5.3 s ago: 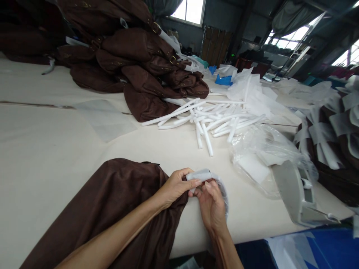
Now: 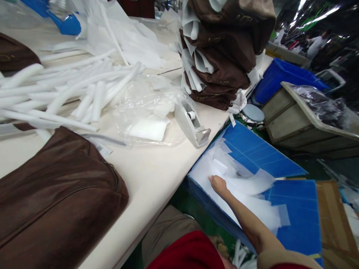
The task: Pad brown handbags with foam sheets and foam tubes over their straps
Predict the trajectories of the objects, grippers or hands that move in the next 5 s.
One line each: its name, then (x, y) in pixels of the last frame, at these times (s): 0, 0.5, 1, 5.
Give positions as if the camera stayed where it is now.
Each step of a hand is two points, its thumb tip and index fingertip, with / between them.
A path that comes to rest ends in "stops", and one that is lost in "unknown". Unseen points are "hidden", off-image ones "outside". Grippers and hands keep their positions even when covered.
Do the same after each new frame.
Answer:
brown handbag: (59, 202) (27, 252) (28, 242) outside
long white foam strip: (222, 176) (211, 177) (133, 263) outside
right hand: (208, 178)/(210, 181) (212, 171)/(215, 174) outside/(124, 253) outside

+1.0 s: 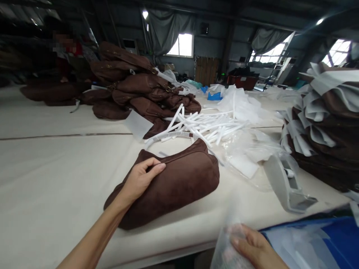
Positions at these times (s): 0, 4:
brown handbag: (168, 183) (135, 154)
long white foam strip: (231, 243) (187, 206)
left hand: (165, 165)/(160, 173) (125, 128)/(127, 126)
right hand: (226, 232)/(219, 232) (170, 156)/(169, 159)

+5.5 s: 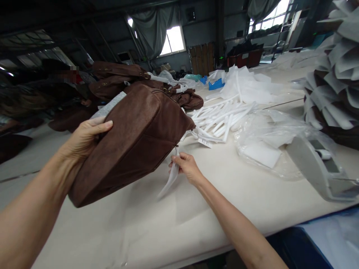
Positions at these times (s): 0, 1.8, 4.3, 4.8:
brown handbag: (135, 146) (178, 193) (176, 195) (176, 196)
long white foam strip: (171, 176) hidden (154, 137) (163, 158)
right hand: (170, 158)/(175, 164) (200, 138)/(201, 140) (205, 142)/(207, 142) (194, 154)/(196, 156)

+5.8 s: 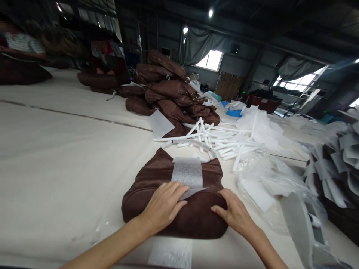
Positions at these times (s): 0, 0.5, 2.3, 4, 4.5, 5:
brown handbag: (174, 194) (176, 202) (186, 191) (180, 191) (186, 183) (189, 191)
long white foam strip: (187, 176) (192, 133) stops
wide white foam sheet: (160, 123) (160, 123) (160, 123) (177, 119) (168, 225) (180, 233)
left hand: (182, 201)/(187, 195) (161, 174)/(160, 159) (165, 191)/(166, 179) (165, 224)/(182, 201) (174, 200)/(181, 192) (171, 193)/(182, 192)
right hand: (214, 209)/(215, 204) (210, 222)/(205, 196) (222, 218)/(204, 214) (181, 137)/(182, 138) (213, 245)/(204, 256) (214, 248)/(212, 260)

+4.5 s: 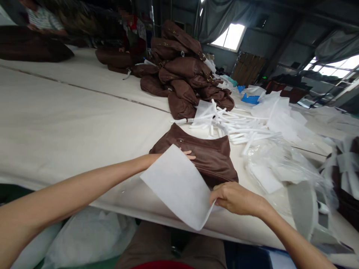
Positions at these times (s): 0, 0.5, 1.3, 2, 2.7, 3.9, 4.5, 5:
brown handbag: (196, 157) (199, 163) (198, 154) (187, 155) hidden (190, 154) (189, 156) (191, 160)
wide white foam sheet: (179, 187) (188, 196) (189, 176) (205, 183) (191, 191) stops
white foam tube: hidden hidden hidden hidden (250, 135) (198, 175) (145, 171) (145, 171)
white foam tube: hidden hidden hidden hidden hidden (238, 169) (243, 174) (247, 180)
left hand: (185, 169)/(191, 164) (183, 162)/(192, 164) (200, 158)/(194, 164) (180, 170)/(192, 167) unknown
right hand: (218, 206)/(209, 212) (218, 208)/(216, 217) (229, 186)/(228, 193) (230, 177)/(229, 182) (266, 139)/(264, 141) (163, 176)/(162, 175) (266, 191)/(260, 187) (207, 189)/(195, 178)

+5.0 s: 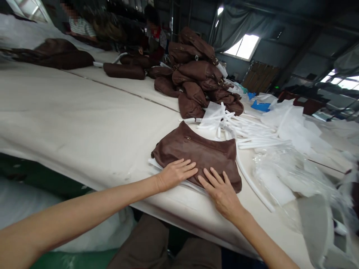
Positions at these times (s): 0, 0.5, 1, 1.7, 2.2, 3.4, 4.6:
long white foam strip: (212, 117) (212, 117) (210, 117) (201, 157) (201, 160) (198, 158) (201, 161)
left hand: (184, 173)/(197, 171) (185, 179)/(198, 173) (182, 179)/(198, 172) (188, 176)/(188, 146) (187, 177)/(194, 169) (185, 181)/(196, 171) (183, 185)/(196, 178)
right hand: (209, 188)/(199, 176) (211, 192)/(200, 182) (212, 117)/(212, 120) (209, 165)/(203, 165) (195, 211)/(192, 200) (201, 162)/(204, 145) (202, 189)/(197, 188)

